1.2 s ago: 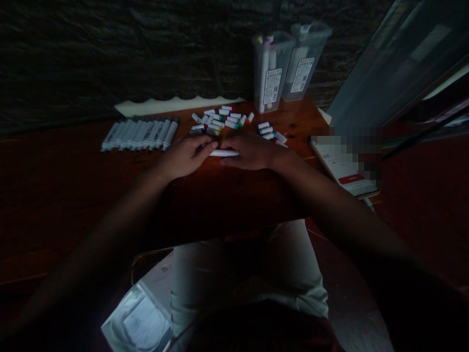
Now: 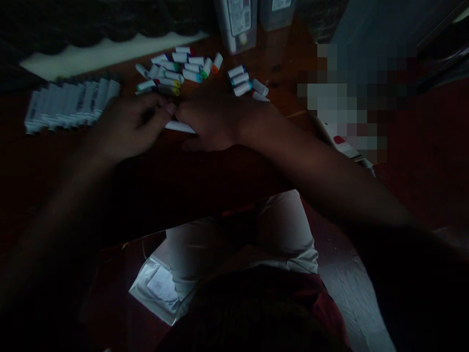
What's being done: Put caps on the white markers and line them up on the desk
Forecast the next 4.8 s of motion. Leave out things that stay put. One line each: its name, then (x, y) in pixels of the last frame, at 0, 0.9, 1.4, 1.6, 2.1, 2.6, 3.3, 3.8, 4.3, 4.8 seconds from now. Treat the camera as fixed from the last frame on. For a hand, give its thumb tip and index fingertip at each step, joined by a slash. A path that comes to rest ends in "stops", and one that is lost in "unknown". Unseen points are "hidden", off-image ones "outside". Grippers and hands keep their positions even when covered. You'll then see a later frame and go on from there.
white marker with green cap: (185, 128) (178, 123) (176, 119) (178, 119) (181, 120) (184, 124) (180, 130) (183, 128) stops
left hand: (169, 111)/(172, 112) (150, 97)/(159, 119) (154, 96)/(166, 119) (154, 96)/(167, 118) (157, 98)/(170, 116) (158, 99)/(170, 114) (159, 109)/(160, 112) (165, 103)/(166, 112) (165, 108)/(171, 116) (165, 107)/(174, 116)
right hand: (181, 147)/(187, 135) (169, 150)/(200, 143) (158, 132)/(197, 138) (160, 132)/(196, 137) (166, 134)/(196, 136) (166, 137)/(186, 131) (174, 141)/(170, 120) (172, 141)/(194, 133) (172, 142)/(193, 134) (171, 143)/(192, 139)

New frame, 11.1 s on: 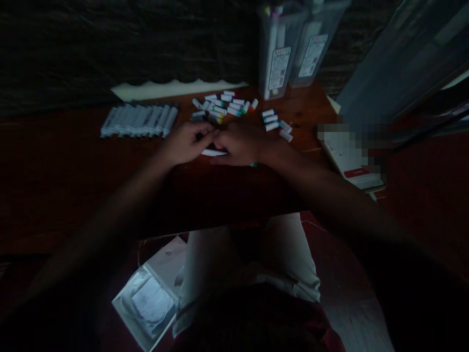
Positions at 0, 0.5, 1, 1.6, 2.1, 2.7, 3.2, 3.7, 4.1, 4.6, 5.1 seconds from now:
white marker with green cap: (221, 154) (224, 146) (225, 135) (223, 138) (221, 141) (222, 144) (221, 141) (221, 143) stops
left hand: (216, 133)/(216, 139) (204, 117)/(206, 133) (203, 113)/(203, 137) (201, 111)/(202, 136) (204, 114)/(207, 135) (204, 114)/(208, 135) (205, 115)/(207, 135) (206, 118)/(207, 136) (206, 118)/(208, 135) (208, 122)/(209, 135) (210, 126)/(209, 136)
right hand: (213, 161)/(220, 156) (214, 153)/(228, 151) (216, 145)/(231, 145) (212, 142)/(227, 144) (211, 150)/(217, 144) (211, 149)/(220, 148) stops

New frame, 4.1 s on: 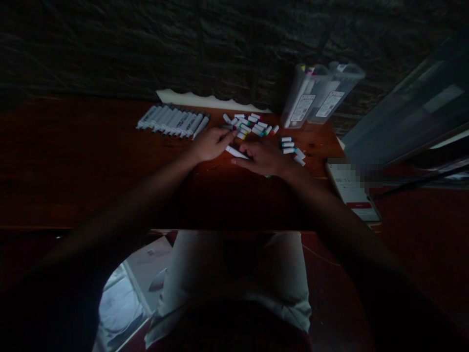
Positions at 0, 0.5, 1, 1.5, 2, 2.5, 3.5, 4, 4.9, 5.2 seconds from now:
left hand: (236, 133)/(232, 146) (237, 136)/(233, 146) (238, 140)/(233, 147) (237, 143)/(233, 146) (237, 141)/(235, 149) (238, 146)/(236, 147) (237, 146)/(236, 147) (237, 147)/(237, 149) (236, 139)/(233, 147) (236, 138)/(231, 147)
right hand: (233, 161)/(241, 159) (234, 162)/(242, 159) (235, 162)/(242, 160) (235, 163)/(242, 160) (235, 164)/(238, 159) (234, 164)/(237, 159) (235, 165)/(237, 160) (234, 165)/(239, 161) (241, 163)/(253, 156) (247, 161)/(253, 158)

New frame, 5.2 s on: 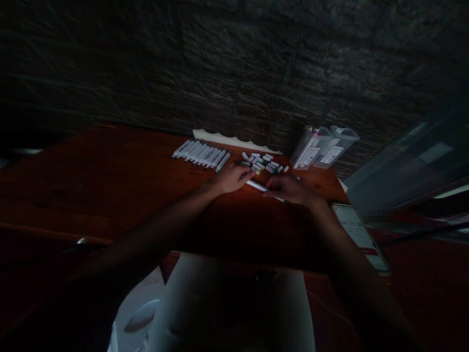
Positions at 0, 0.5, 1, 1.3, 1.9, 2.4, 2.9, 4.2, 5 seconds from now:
white marker with green cap: (263, 189) (264, 184) (259, 184) (259, 181) (259, 180) (254, 174) (261, 167) (263, 164) (265, 163)
left hand: (255, 173)/(249, 180) (254, 172)/(247, 179) (252, 168)/(246, 177) (250, 166)/(247, 172) (251, 165)/(250, 170) (240, 159)/(240, 164) (240, 162)/(239, 161) (258, 180)/(248, 187) (258, 180)/(248, 186)
right hand: (263, 194)/(267, 191) (276, 201)/(274, 192) (267, 189)/(266, 187) (262, 183)/(259, 182) (257, 179)/(254, 181) (259, 178)/(258, 181) (266, 170)/(263, 174) (266, 168)/(262, 178) (267, 165)/(265, 177)

